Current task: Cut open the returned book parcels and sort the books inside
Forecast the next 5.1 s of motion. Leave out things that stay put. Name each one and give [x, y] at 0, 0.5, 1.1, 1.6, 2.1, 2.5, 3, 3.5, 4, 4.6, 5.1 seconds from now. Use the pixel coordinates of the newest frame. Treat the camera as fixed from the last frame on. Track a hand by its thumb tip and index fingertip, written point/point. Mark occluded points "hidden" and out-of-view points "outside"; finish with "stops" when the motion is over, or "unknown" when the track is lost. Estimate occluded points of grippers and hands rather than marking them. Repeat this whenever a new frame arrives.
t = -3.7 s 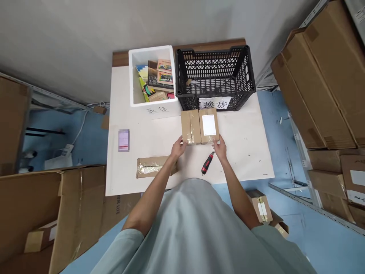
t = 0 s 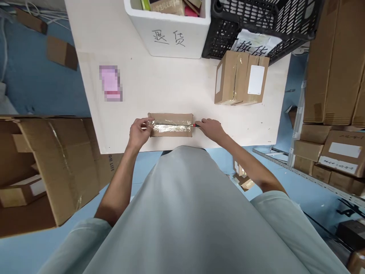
long taped cardboard parcel: [171, 125] [168, 125] [161, 124] [176, 121] [177, 121] [177, 121] [179, 123] [176, 122] [173, 118] [173, 119] [171, 120]
red and black utility knife: [197, 125] [200, 126] [189, 132] [186, 124] [164, 138] [157, 136] [161, 141] [187, 136] [193, 124] [188, 121] [199, 132]
left hand: [151, 126]/[153, 119] [151, 126]/[151, 120] [142, 126]/[141, 120] [163, 128]/[163, 122] [162, 120]/[161, 116] [162, 121]/[161, 116] [161, 123]/[162, 118] [160, 120]/[162, 114] [185, 124]/[191, 117] [185, 124]/[190, 117] [182, 126]/[186, 120]
right hand: [201, 126]/[197, 125] [200, 127]/[197, 126] [185, 127]/[184, 129] [187, 123]/[186, 120] [170, 140]/[171, 129] [165, 139]/[168, 128] [171, 146]/[171, 137] [189, 138]/[192, 127] [195, 127]/[195, 116] [194, 127]/[194, 116] [201, 135]/[201, 125]

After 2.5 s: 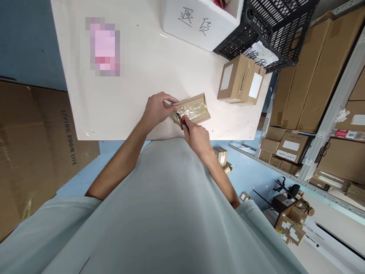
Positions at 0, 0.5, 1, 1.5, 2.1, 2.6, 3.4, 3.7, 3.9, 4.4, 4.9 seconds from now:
long taped cardboard parcel: [191, 110] [192, 113] [190, 111] [190, 107] [189, 108] [188, 108] [170, 119] [180, 117] stops
red and black utility knife: [183, 122] [183, 127] [208, 125] [210, 115] [206, 111] [214, 123] [196, 121] [205, 124] [209, 117] [174, 114] [193, 118]
left hand: [179, 108]/[177, 103] [177, 109]/[177, 105] [178, 106]/[180, 101] [202, 114]/[206, 108] [201, 114]/[205, 108] [199, 116]/[201, 111] [163, 127]/[153, 119] [166, 120]/[160, 110] [167, 118]/[163, 109] stops
right hand: [185, 126]/[184, 116] [188, 134]/[184, 126] [208, 127]/[207, 118] [212, 118]/[209, 108] [210, 118]/[208, 108] [216, 126]/[213, 117] [195, 116]/[192, 114] [203, 120]/[201, 117] [208, 119]/[205, 114] [183, 119]/[172, 112] [189, 119]/[181, 115]

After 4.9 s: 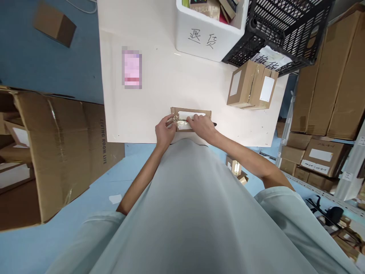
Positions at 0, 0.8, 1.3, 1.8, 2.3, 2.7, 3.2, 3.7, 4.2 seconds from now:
long taped cardboard parcel: [190, 119] [196, 123] [192, 122] [185, 122] [198, 117] stops
red and black utility knife: [201, 122] [232, 127] [217, 127] [212, 125] [216, 119] [206, 126] [192, 127] [191, 134] [224, 122]
left hand: [175, 123]/[175, 115] [180, 124]/[179, 116] [179, 121]/[175, 115] [169, 124]/[166, 116] [180, 124]/[182, 116] [188, 112]/[188, 108] [187, 112]/[188, 109] [184, 111]/[186, 109] [209, 118]/[212, 114]
right hand: [196, 123]/[190, 120] [228, 130]/[219, 125] [216, 128]/[210, 126] [208, 122]/[205, 124] [215, 120]/[211, 117] [204, 127]/[201, 122] [191, 129]/[191, 121] [194, 140]/[192, 133] [222, 126]/[220, 118]

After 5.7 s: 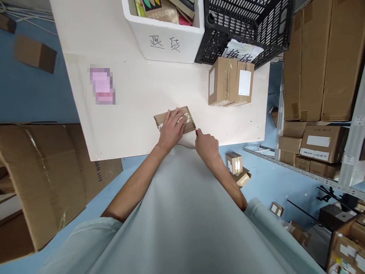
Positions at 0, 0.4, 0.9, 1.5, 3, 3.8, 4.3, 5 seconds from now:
long taped cardboard parcel: [175, 122] [162, 127] [157, 129] [170, 126] [173, 128] [171, 127] [174, 129] [174, 128]
red and black utility knife: [199, 126] [204, 120] [203, 128] stops
clear plastic packing wrap: hidden hidden hidden hidden [170, 126] [170, 126] [178, 128] [177, 121]
left hand: [186, 124]/[190, 118] [160, 134]/[161, 122] [143, 139]/[131, 130] [155, 129]/[150, 123] [170, 135]/[167, 138] [154, 135]/[156, 122] [169, 132]/[172, 131] [178, 130]/[179, 132]

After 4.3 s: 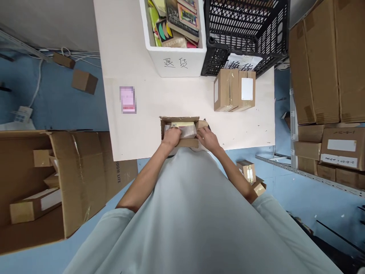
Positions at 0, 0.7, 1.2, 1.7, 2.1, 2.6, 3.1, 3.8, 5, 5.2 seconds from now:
long taped cardboard parcel: [181, 132] [180, 129] [177, 130] [182, 129] [180, 129] [180, 132] [180, 132] [181, 128] [178, 118] [179, 111]
clear plastic packing wrap: [186, 132] [184, 126] [181, 93] [165, 97] [165, 97] [165, 97] [165, 97] [165, 97] hidden hidden
left hand: [178, 135]/[181, 135] [184, 131]/[185, 133] [179, 99]/[179, 88] [171, 123]/[174, 118] [170, 136]/[174, 133] [166, 141]/[168, 135] [169, 144]/[160, 125] [166, 135]/[166, 135] [164, 120]/[162, 117] [160, 117]/[159, 109]
right hand: [198, 135]/[197, 131] [187, 136]/[188, 122] [184, 96]/[178, 88] [198, 106]/[193, 97] [187, 135]/[186, 135] [195, 138]/[195, 132] [195, 144]/[202, 121] [194, 132]/[194, 133] [197, 116]/[198, 116] [202, 114]/[204, 108]

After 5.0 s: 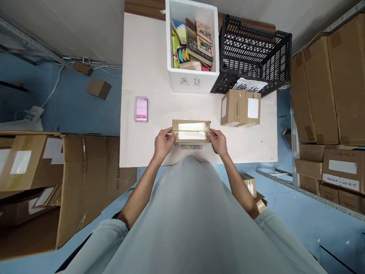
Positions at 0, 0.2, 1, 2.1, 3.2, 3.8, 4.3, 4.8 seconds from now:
long taped cardboard parcel: [191, 132] [195, 127] [192, 128] [191, 106] stops
small pink and yellow book: [192, 147] [192, 147] [192, 147] [192, 141] [214, 139] [207, 128] [220, 151] [216, 141]
left hand: [176, 133]/[174, 128] [176, 131]/[175, 123] [179, 135]/[175, 127] [182, 145]/[181, 144] [193, 140]/[189, 137] [202, 141]/[203, 133] [193, 137]/[192, 128] [187, 126]/[186, 129]
right hand: [208, 131]/[207, 129] [214, 130]/[215, 124] [205, 135]/[206, 134] [199, 142]/[201, 139] [205, 109]/[205, 106] [198, 121]/[198, 121] [216, 136]/[209, 126] [214, 132]/[208, 132]

